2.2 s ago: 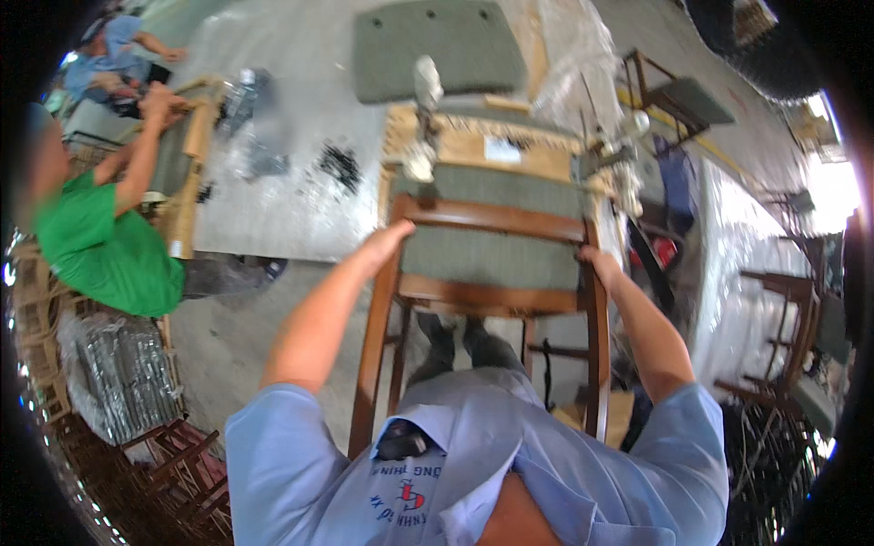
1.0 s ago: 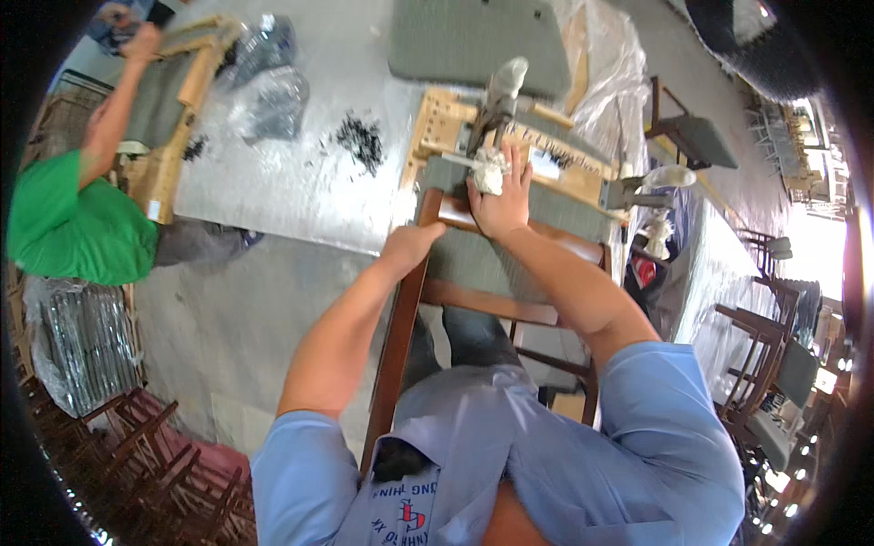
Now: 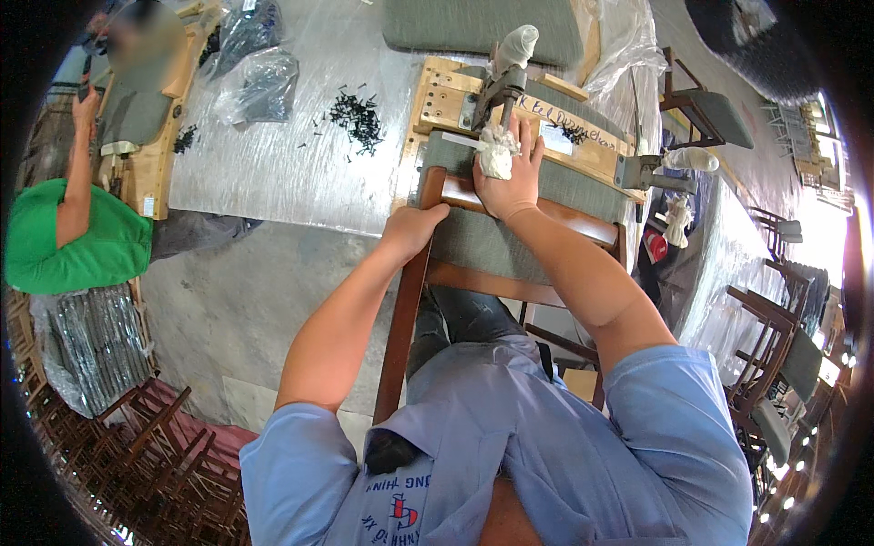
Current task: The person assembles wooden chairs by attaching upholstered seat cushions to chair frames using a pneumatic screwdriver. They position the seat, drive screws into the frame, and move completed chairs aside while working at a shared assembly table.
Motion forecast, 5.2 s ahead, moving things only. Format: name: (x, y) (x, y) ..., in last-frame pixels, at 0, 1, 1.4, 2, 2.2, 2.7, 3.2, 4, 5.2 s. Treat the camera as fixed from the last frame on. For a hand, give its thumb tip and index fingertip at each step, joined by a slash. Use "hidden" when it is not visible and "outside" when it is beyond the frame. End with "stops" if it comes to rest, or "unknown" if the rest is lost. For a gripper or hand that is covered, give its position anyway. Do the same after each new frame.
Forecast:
brown wooden chair frame: (494, 285) (517, 287) (507, 276) (507, 278) (505, 277) (501, 275) (494, 273) (502, 278) (493, 268)
toggle clamp with white-wrapped handle: (503, 93) (488, 102) (485, 115) (483, 113) (481, 111) (471, 118) (477, 115) (479, 119) (473, 102)
left hand: (447, 209)/(424, 225) (450, 203)/(432, 208) (449, 196)/(431, 198) (451, 199)/(431, 203) (449, 198)/(431, 208) (447, 203)/(429, 207) (448, 201)/(428, 212) (450, 201)/(427, 210) (427, 197)/(410, 190)
right hand: (480, 161)/(501, 125) outside/(520, 11) (503, 1)/(516, 22) (484, 26)/(488, 36) (484, 26)/(486, 39) (479, 34)/(481, 41) (484, 38)/(483, 47) (491, 36)/(496, 48) (582, 255)/(579, 255)

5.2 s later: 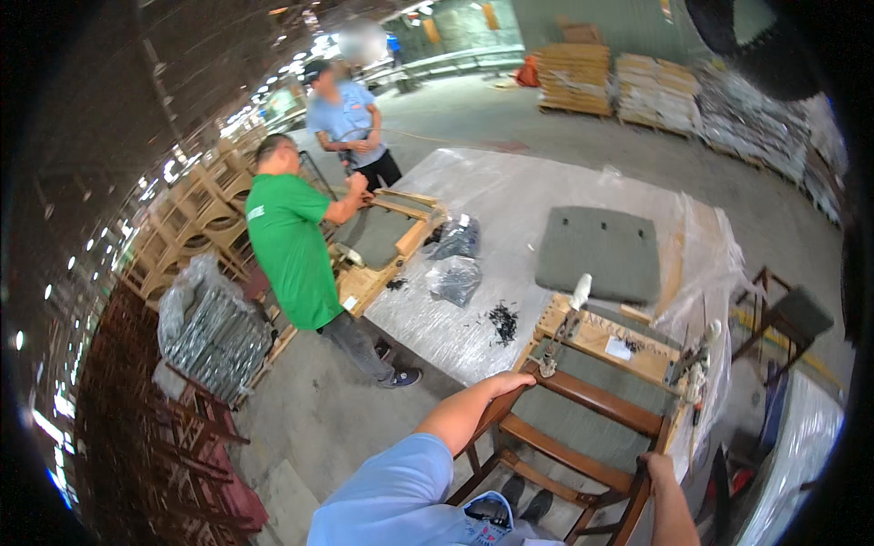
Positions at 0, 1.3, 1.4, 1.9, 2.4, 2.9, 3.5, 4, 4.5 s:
brown wooden chair frame: (564, 452) (580, 458) (585, 457) (582, 459) (586, 453) (582, 450) (579, 447) (573, 447) (565, 454)
left hand: (532, 383)/(525, 383) (611, 433)/(629, 412) (610, 432)/(627, 413) (612, 427)/(629, 413) (614, 426)/(630, 410) (614, 429)/(629, 413) (614, 431)/(629, 414) (616, 434)/(630, 416) (619, 437)/(632, 418)
right hand: (642, 454)/(642, 456) (640, 452)/(646, 465) (637, 458)/(645, 464) (642, 455)/(648, 465) (715, 337)/(714, 339) (685, 301)/(685, 313) (686, 306)/(686, 320) (690, 310)/(687, 326) (694, 309)/(689, 326)

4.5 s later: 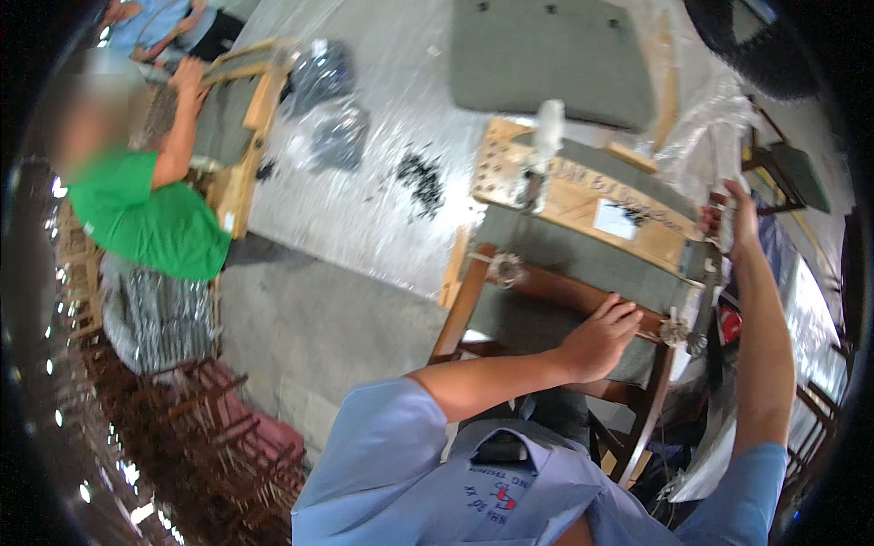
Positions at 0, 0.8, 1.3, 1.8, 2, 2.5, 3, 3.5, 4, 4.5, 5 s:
brown wooden chair frame: (553, 375) (571, 377) (546, 359) (539, 357) (535, 358) (535, 360) (541, 361) (538, 357) (536, 360) (538, 363) (558, 368)
toggle clamp with white-wrapped handle: (710, 253) (690, 238) (684, 212) (656, 198) (652, 194) (649, 194) (647, 197) (645, 194) (646, 209) (637, 209) (707, 257)
left hand: (620, 353)/(636, 328) (624, 324)/(634, 302) (743, 192)/(696, 147) (731, 160)/(702, 153) (729, 160)/(697, 156) (722, 160)/(695, 160) (716, 159)/(697, 158) (710, 151)/(691, 154) (711, 162)/(694, 159) (699, 161)/(687, 162) (747, 260)/(748, 251)
right hand: (726, 181)/(712, 196) (735, 170)/(723, 179) (637, 344)/(634, 345) (637, 348)/(631, 344) (635, 344)/(633, 344) (633, 347)/(629, 350) (635, 348)/(630, 353) (634, 342)/(631, 345) (634, 349)/(630, 354) (634, 348)/(634, 351) (646, 343)/(642, 342)

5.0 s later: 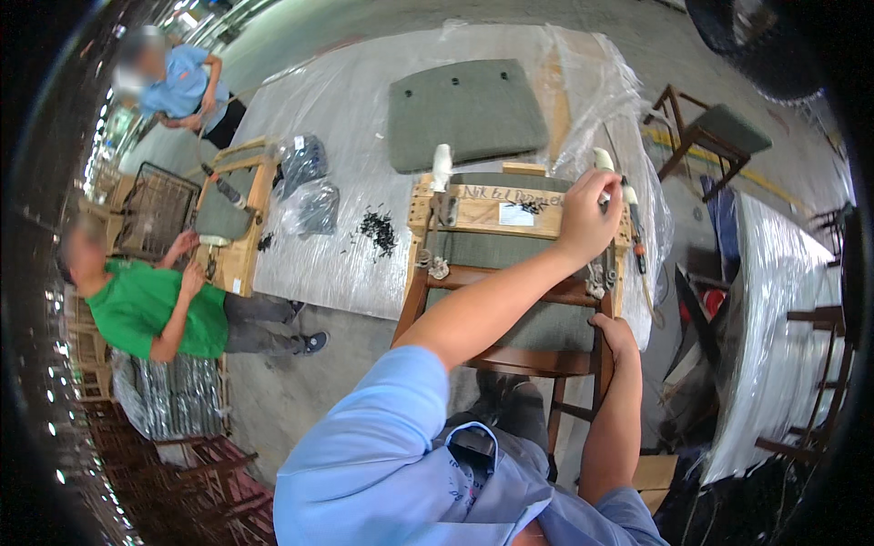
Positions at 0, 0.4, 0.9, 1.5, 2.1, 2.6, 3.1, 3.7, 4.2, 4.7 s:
pneumatic screwdriver: (635, 222) (635, 222) (635, 222) (635, 222) (635, 222) (635, 222) (632, 223) (649, 279) (681, 334) (561, 525)
small black screws: hidden hidden hidden hidden hidden hidden (370, 282) (394, 265) (443, 303) (504, 353)
left hand: (611, 187)/(609, 181) (356, 247)/(357, 247) (375, 270)/(370, 274) (386, 269)/(381, 270) (377, 276)/(372, 277) (385, 279)/(381, 281) (366, 273)/(365, 275) (388, 266)/(382, 266) (436, 310)/(435, 307) (498, 355)/(499, 351)
right hand: (593, 318)/(596, 324) (597, 316)/(596, 321) (598, 325)/(599, 326) (600, 327)/(601, 329) (585, 327)/(594, 335) (638, 221)/(649, 228) (624, 205)/(637, 209) (657, 246)/(647, 259) (698, 295)/(677, 302) (615, 430)/(581, 437)

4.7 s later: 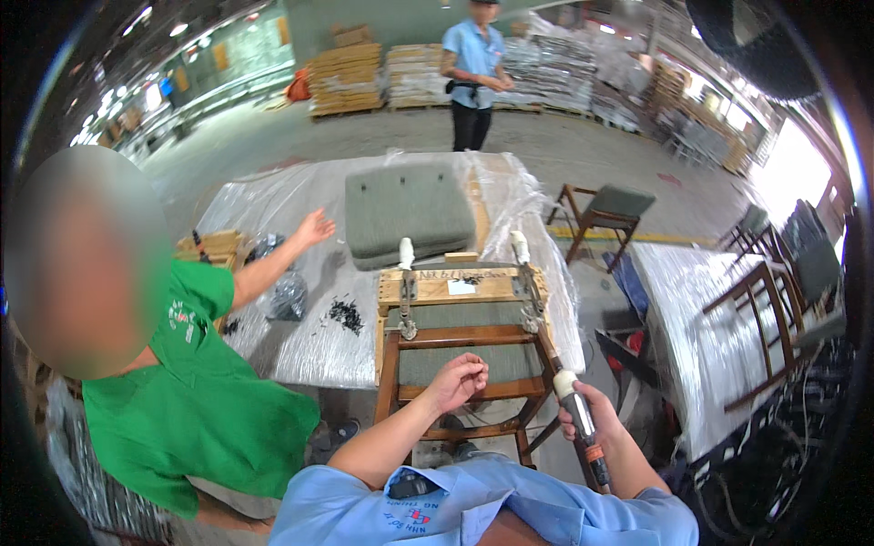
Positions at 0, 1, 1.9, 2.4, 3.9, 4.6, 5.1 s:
pneumatic screwdriver: (580, 420) (550, 459) (548, 457) (548, 456) (539, 458) (540, 463) (547, 462)
small black screws: (482, 363) (481, 387) (489, 383) (489, 380) (465, 344) (454, 340) (448, 342)
left hand: (478, 365)/(478, 363) (482, 386)/(483, 391) (486, 377)/(489, 379) (492, 379)/(486, 382) (466, 345)/(468, 346) (452, 336)/(456, 345) (448, 338)/(450, 347)
right hand: (580, 381)/(559, 401) (523, 442)/(524, 442) (523, 441)/(526, 441) (523, 439)/(528, 441) (528, 443)/(527, 437) (525, 449)/(530, 449) (522, 451)/(528, 449)

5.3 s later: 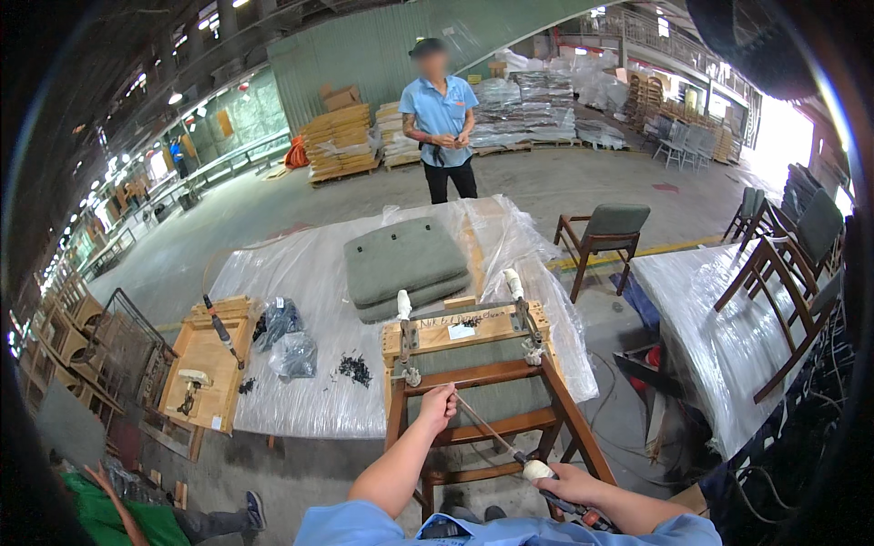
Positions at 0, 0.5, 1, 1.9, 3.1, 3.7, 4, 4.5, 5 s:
left hand: (452, 384)/(453, 390) (452, 383)/(452, 389) (450, 378)/(453, 388) (449, 378)/(455, 387) (446, 377)/(459, 385) (445, 378)/(458, 384) (450, 384)/(457, 383) (437, 373)/(451, 379) (440, 376)/(450, 382)

